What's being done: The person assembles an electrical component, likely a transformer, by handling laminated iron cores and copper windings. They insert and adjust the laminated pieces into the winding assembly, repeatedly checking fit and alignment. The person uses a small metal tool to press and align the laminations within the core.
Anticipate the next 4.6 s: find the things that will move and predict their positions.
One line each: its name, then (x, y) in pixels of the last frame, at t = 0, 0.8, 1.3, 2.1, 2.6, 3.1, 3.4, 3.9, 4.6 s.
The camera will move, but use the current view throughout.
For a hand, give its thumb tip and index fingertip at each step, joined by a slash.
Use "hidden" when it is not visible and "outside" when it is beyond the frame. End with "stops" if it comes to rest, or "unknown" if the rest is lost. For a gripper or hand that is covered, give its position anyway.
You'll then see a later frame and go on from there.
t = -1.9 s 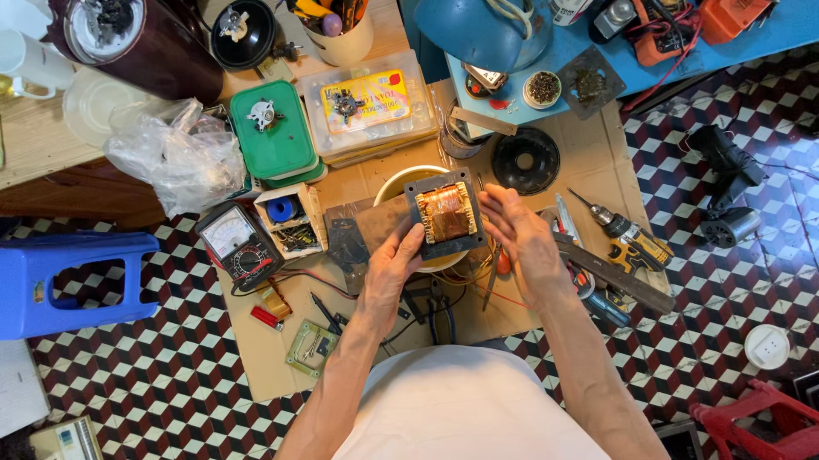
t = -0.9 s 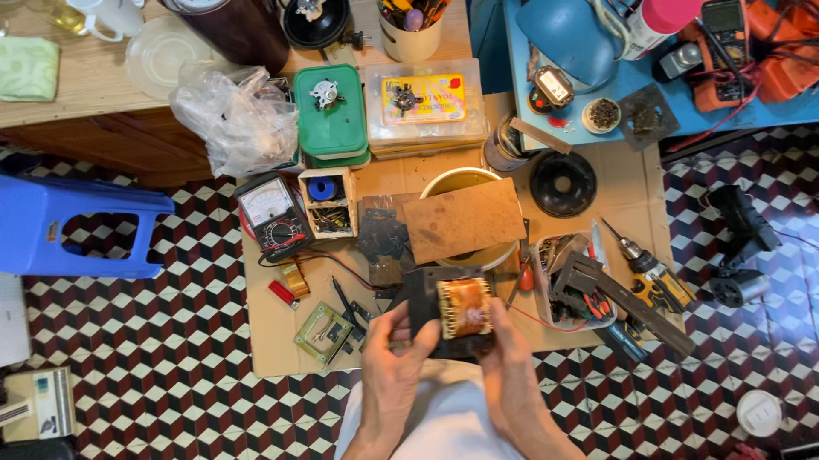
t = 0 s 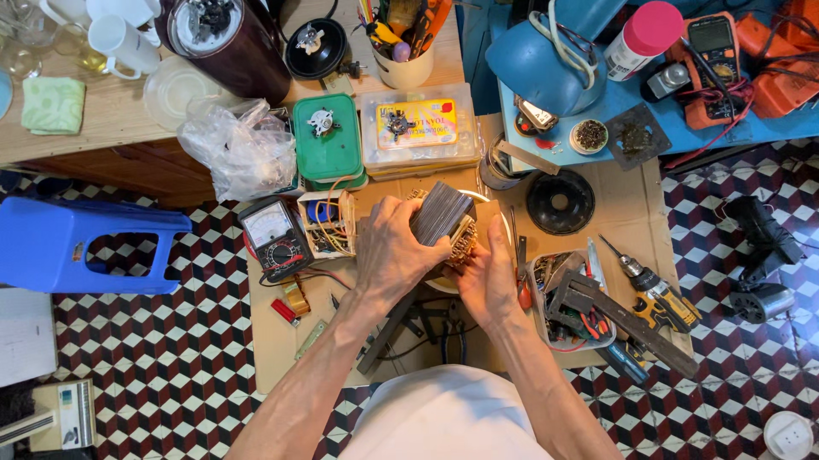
transformer with laminated iron core and copper windings: (444, 221) (450, 234) (466, 247) (471, 241) (460, 245) (466, 242) (466, 247) (467, 252) (467, 255)
dark E-shaped iron lamination: (572, 300) (572, 300) (572, 300) (572, 297) (577, 306) (575, 231) (586, 204) (558, 205) (513, 224)
left hand: (446, 240)/(419, 204) (436, 295)/(438, 199) (437, 280)/(490, 210) (487, 281)/(451, 199) (439, 287)/(474, 214) (436, 280)/(472, 212) (436, 286)/(471, 219) (436, 288)/(471, 224) (444, 287)/(470, 225)
right hand: (502, 222)/(447, 225) (606, 316)/(615, 313) (629, 333)/(638, 326) (548, 316)/(577, 293) (583, 315)/(591, 296) (569, 271)/(572, 262) (575, 255)/(581, 228) (545, 247)/(564, 229) (506, 257)/(521, 254)

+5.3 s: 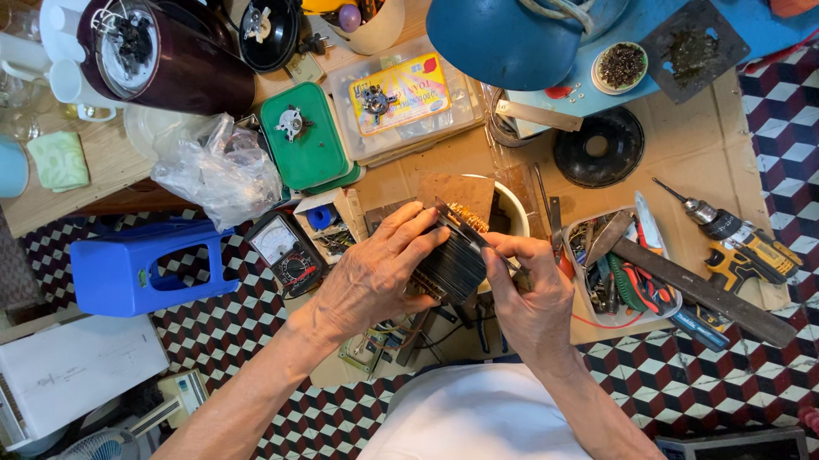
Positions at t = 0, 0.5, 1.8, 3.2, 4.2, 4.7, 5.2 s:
dark E-shaped iron lamination: (463, 226) (460, 228) (450, 225) (446, 227) (459, 231) (459, 227) hidden
left hand: (429, 302)/(442, 228) (427, 303)/(442, 228) (425, 305)/(443, 233) (427, 302)/(432, 237) (428, 216)/(431, 196) (431, 215)/(429, 193) (428, 212)/(424, 190)
right hand: (487, 254)/(500, 247) (483, 254)/(492, 251) (473, 257)/(472, 242) (480, 262)/(462, 235) (489, 258)/(495, 253) (488, 257)/(496, 249) (485, 271)/(501, 247)

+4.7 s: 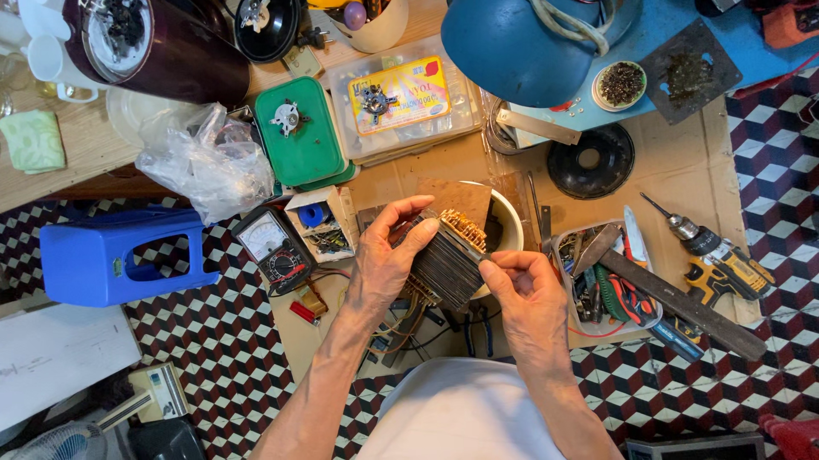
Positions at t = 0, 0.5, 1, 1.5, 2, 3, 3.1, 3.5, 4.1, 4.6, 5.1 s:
transformer with laminated iron core and copper windings: (448, 259) (450, 253) (450, 260) (445, 260) (438, 269) (427, 277) (423, 275) (411, 290) (422, 294) (437, 282) (442, 272)
left hand: (433, 226)/(430, 203) (430, 224)/(426, 201) (427, 228)/(425, 208) (423, 226)/(421, 210) (278, 266)/(305, 226) (339, 276)/(342, 270) (322, 290)/(325, 280) (384, 330)/(339, 275) (448, 333)/(361, 270) (475, 337)/(375, 250) (481, 334)/(388, 247)
right hand: (487, 270)/(495, 262) (485, 285)/(500, 260) (465, 313)/(503, 253) (466, 297)/(494, 248) (448, 317)/(480, 272) (438, 311)/(455, 275) (435, 309)/(454, 273) (415, 308)/(454, 258) (508, 284)/(524, 258) (534, 275)/(530, 258) (513, 254)/(496, 250)

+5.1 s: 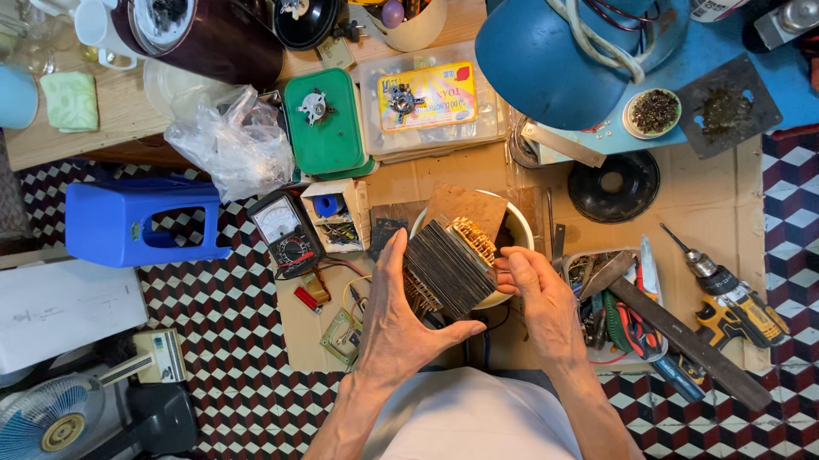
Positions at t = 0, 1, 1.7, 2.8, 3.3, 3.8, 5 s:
left hand: (478, 332)/(398, 234) (403, 254)/(410, 232) (426, 253)/(438, 217) (423, 252)/(435, 216) (419, 269)/(411, 227) (421, 253)/(432, 227) (462, 293)/(398, 244)
right hand: (520, 259)/(503, 254) (503, 292)/(502, 279) (443, 318)/(486, 277) (441, 318)/(482, 276) (440, 319)/(488, 279) (433, 314)/(477, 288) (453, 286)/(480, 250)

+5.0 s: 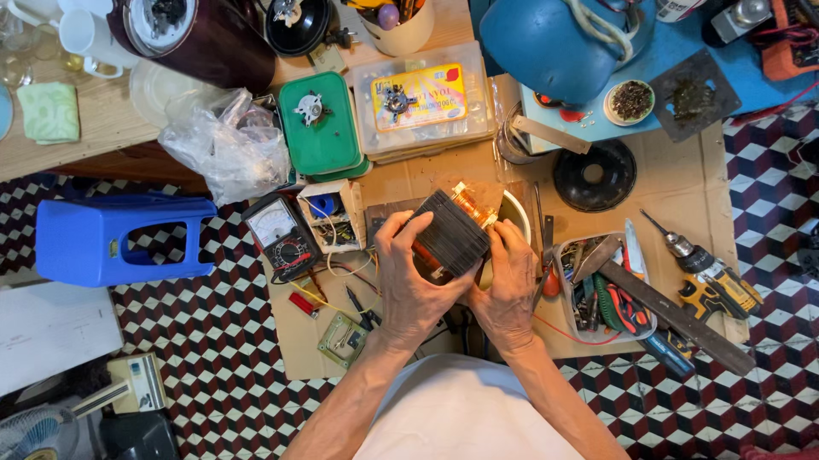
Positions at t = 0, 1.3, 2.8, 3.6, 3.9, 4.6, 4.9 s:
left hand: (480, 264)/(425, 214) (456, 258)/(426, 194) (450, 273)/(433, 188) (449, 272)/(427, 200) (351, 224)/(366, 217) (409, 219)/(446, 222) (406, 225)/(433, 218)
right hand: (464, 266)/(492, 226) (473, 268)/(495, 201) (471, 272)/(491, 209) (470, 275)/(489, 208) (467, 258)/(491, 202) (482, 232)/(499, 208) (483, 241)/(496, 212)

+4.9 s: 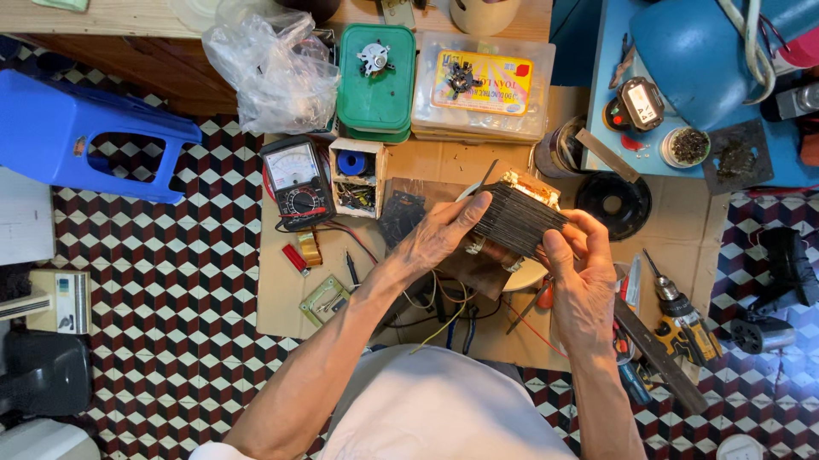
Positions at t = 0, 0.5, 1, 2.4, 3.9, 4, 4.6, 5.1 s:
transformer with laminated iron core and copper windings: (516, 220) (527, 223) (557, 239) (513, 227) (513, 227) (513, 227) (529, 217) (492, 230)
dark E-shaped iron lamination: hidden hidden hidden hidden (413, 208) (376, 195) (576, 244) (578, 193)
left hand: (480, 202)/(486, 204) (486, 201)/(502, 201) (587, 260)/(548, 215) (422, 203)/(425, 182) (393, 196)/(389, 192) (374, 182)/(369, 172) (545, 240)/(537, 196) (509, 183)/(484, 176)
right hand: (552, 238)/(563, 213) (560, 239)/(569, 217) (603, 258)/(601, 234) (583, 387)/(601, 366) (543, 386)/(554, 363) (550, 379)/(552, 355) (599, 288)/(618, 269) (601, 237)/(613, 220)

